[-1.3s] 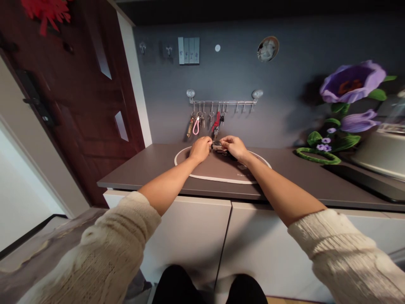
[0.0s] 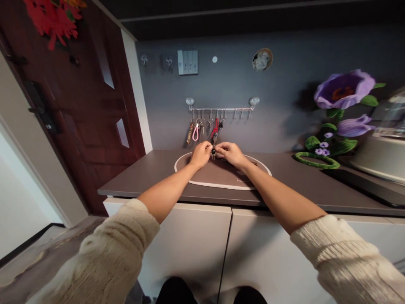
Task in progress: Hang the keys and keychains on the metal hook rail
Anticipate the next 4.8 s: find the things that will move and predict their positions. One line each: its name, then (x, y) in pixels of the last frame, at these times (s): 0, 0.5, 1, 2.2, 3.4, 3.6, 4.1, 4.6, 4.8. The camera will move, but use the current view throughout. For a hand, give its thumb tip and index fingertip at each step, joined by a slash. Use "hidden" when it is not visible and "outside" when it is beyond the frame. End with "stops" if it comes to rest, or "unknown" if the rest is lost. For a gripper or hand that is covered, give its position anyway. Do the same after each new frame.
small bunch of black-headed keys: (213, 152) (216, 151) (225, 135) (225, 122) (223, 125) stops
black keys with brown leather strap: (228, 154) (228, 154) (228, 154) (228, 154) (228, 154) (228, 154) (228, 154) (236, 162) (233, 162)
left hand: (210, 147)/(212, 148) (212, 148)/(213, 150) (213, 151)/(214, 153) (213, 151)/(214, 155) (214, 152)/(215, 156) (214, 153)/(215, 156) (217, 150)/(219, 152) (223, 156)/(224, 158) (223, 156)/(224, 159)
right hand: (215, 148)/(214, 149) (219, 146)/(218, 148) (228, 132)/(226, 135) (229, 119)/(227, 119) (233, 128)/(231, 129) (234, 130)/(232, 131) (235, 140)/(233, 141) (233, 157)/(231, 158) (231, 159)/(231, 160)

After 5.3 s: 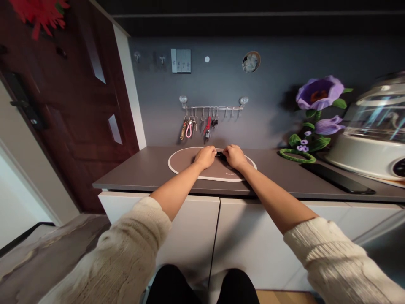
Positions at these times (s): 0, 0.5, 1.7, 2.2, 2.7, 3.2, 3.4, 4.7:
black keys with brown leather strap: (221, 156) (225, 152) (218, 151) (217, 151) (220, 150) (225, 145) (229, 144) (226, 127)
right hand: (226, 152)/(224, 154) (227, 145)/(226, 146) (220, 147)/(220, 149) (219, 147)/(219, 150) (224, 143)/(225, 146) (231, 136)/(232, 139) (232, 131)/(234, 135) (231, 115)/(230, 120)

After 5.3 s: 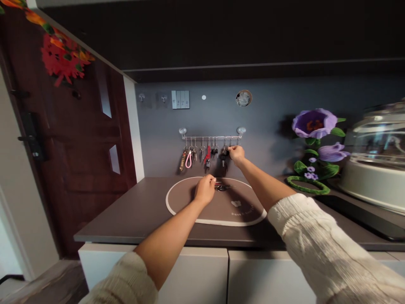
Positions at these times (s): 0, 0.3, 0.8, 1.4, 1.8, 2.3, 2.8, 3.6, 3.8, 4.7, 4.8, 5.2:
black key on a ring: (220, 187) (220, 187) (220, 187) (220, 187) (218, 189) (219, 188) (219, 186) (227, 180) (229, 181) (235, 168) (236, 165) (238, 156)
right hand: (229, 148)/(227, 151) (231, 150)/(229, 149) (227, 167)/(225, 168) (221, 185)/(222, 186) (218, 187)/(221, 185) (220, 186)/(219, 185) (221, 184)/(219, 185) (227, 175)/(227, 174) (229, 174)/(230, 174) (235, 162)/(237, 163) (235, 159)/(238, 160) (236, 150)/(238, 151)

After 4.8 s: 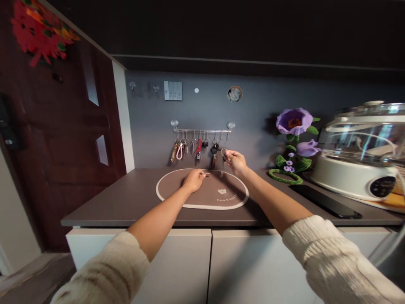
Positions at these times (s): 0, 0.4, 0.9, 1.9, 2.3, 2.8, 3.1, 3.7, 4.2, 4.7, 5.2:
black key on a ring: (224, 157) (226, 148) (224, 143) (221, 148) stops
key with orange-red tag: (207, 175) (207, 175) (207, 175) (207, 175) (207, 175) (202, 174) (201, 174) (201, 172) (202, 167) stops
left hand: (204, 175)/(205, 177) (204, 175)/(205, 177) (203, 174)/(204, 177) (199, 173)/(201, 176) (191, 170)/(193, 172) (189, 172)/(191, 173) (191, 172)/(192, 174) (194, 173)/(196, 174) (197, 169)/(200, 169) stops
right hand: (224, 151)/(226, 153) (226, 143)/(227, 144) (225, 138)/(226, 138) unknown

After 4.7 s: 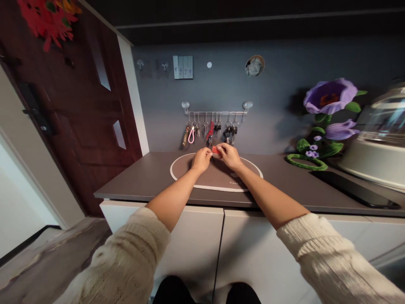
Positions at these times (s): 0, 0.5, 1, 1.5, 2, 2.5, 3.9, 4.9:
key with orange-red tag: (215, 150) (216, 151) (215, 152) (213, 156) (212, 155) (212, 161) (246, 130) (247, 129)
right hand: (218, 147)/(215, 148) (220, 148)/(217, 150) (219, 148)/(217, 151) (215, 153)/(213, 155) (211, 153)/(211, 154) (210, 155)/(212, 156) (245, 126)/(246, 127) (246, 126)/(246, 126)

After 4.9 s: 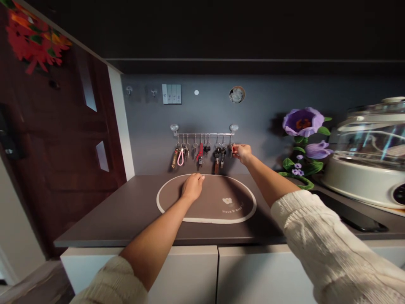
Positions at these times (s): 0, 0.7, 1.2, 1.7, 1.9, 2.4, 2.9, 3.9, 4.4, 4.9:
brown and gold keychain: (175, 157) (175, 157) (175, 157) (175, 157) (175, 157) (175, 157) (183, 151) (187, 149) (180, 187) hidden
pink loop keychain with keys: (181, 155) (181, 155) (181, 155) (181, 155) (181, 155) (181, 155) (188, 157) (183, 159) (178, 185) (178, 185)
black keys with brown leather strap: (217, 157) (217, 157) (217, 157) (217, 157) (217, 157) (217, 157) (216, 152) (221, 162) (220, 187) (220, 187)
black key on a ring: (223, 152) (223, 152) (223, 152) (223, 152) (223, 152) (223, 152) (222, 150) (220, 151) (214, 192) (214, 192)
key with orange-red tag: (234, 151) (231, 151) (231, 151) (231, 151) (231, 151) (231, 151) (226, 148) (211, 174) (204, 187) (204, 187)
left hand: (203, 177)/(203, 182) (203, 177)/(202, 173) (198, 189)/(180, 153) (186, 217)/(172, 174) (187, 206)/(172, 169) (184, 159)/(171, 149) (194, 146)/(187, 148) (199, 149)/(194, 148) (196, 165)/(192, 157) unknown
right hand: (233, 146)/(233, 147) (231, 156)/(232, 154) (221, 181)/(235, 151) (221, 207)/(231, 170) (220, 198)/(228, 166) (223, 155)/(238, 147) (212, 149)/(227, 145) (213, 148)/(218, 144) (211, 170)/(210, 158) (204, 148)/(206, 146)

